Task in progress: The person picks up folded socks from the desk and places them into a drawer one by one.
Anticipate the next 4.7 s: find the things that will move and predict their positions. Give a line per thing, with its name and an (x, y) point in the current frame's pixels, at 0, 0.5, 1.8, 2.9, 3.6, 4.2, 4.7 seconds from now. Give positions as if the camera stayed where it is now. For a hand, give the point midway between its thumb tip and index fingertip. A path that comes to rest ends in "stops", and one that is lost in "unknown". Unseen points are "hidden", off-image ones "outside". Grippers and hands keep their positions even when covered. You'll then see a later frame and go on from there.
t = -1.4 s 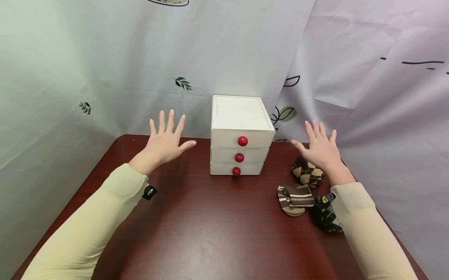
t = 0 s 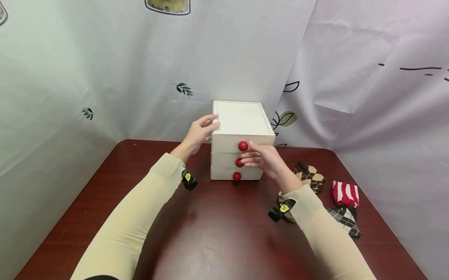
white drawer with red knob: (243, 143) (243, 143) (245, 154) (247, 163) stops
right hand: (244, 146) (239, 145) (241, 163) (244, 177) (245, 183) (269, 187) (294, 179)

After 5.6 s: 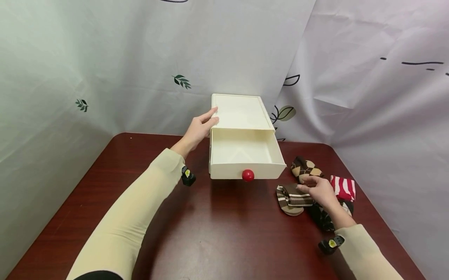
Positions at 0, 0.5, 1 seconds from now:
right hand: (299, 184) (292, 186) (291, 191)

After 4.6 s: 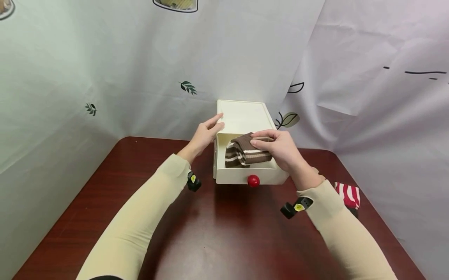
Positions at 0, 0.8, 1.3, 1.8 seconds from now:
brown striped folded socks: (248, 151) (239, 156) stops
right hand: (248, 139) (239, 149) (249, 144) (279, 138)

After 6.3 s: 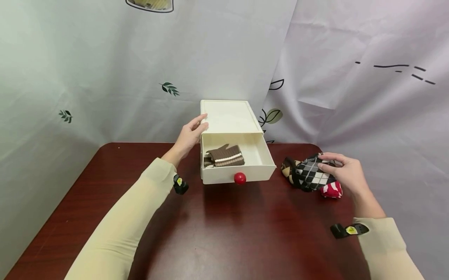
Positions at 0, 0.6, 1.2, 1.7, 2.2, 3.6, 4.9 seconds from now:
black and gray argyle socks: (314, 173) (306, 153) (294, 138) (270, 135) (250, 137) (242, 153) (243, 155)
right hand: (318, 161) (311, 140) (300, 124) (276, 120) (255, 122) (243, 147) (244, 149)

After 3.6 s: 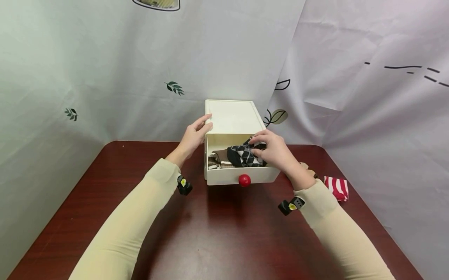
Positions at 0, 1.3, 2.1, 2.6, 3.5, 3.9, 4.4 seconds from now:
white drawer with red knob: (243, 170) (243, 170) (243, 170) (243, 170) (242, 161) (240, 155) (240, 151)
right hand: (248, 148) (249, 150) (261, 162) (245, 191) (236, 177) (235, 168) (234, 161)

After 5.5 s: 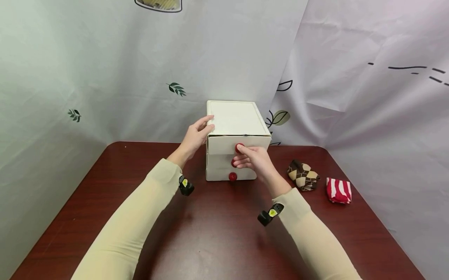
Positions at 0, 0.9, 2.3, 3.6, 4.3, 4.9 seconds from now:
white drawer with red knob: (234, 162) (234, 162) (236, 164) (240, 180) stops
right hand: (233, 150) (233, 151) (231, 169) (238, 196) (285, 184) (308, 167)

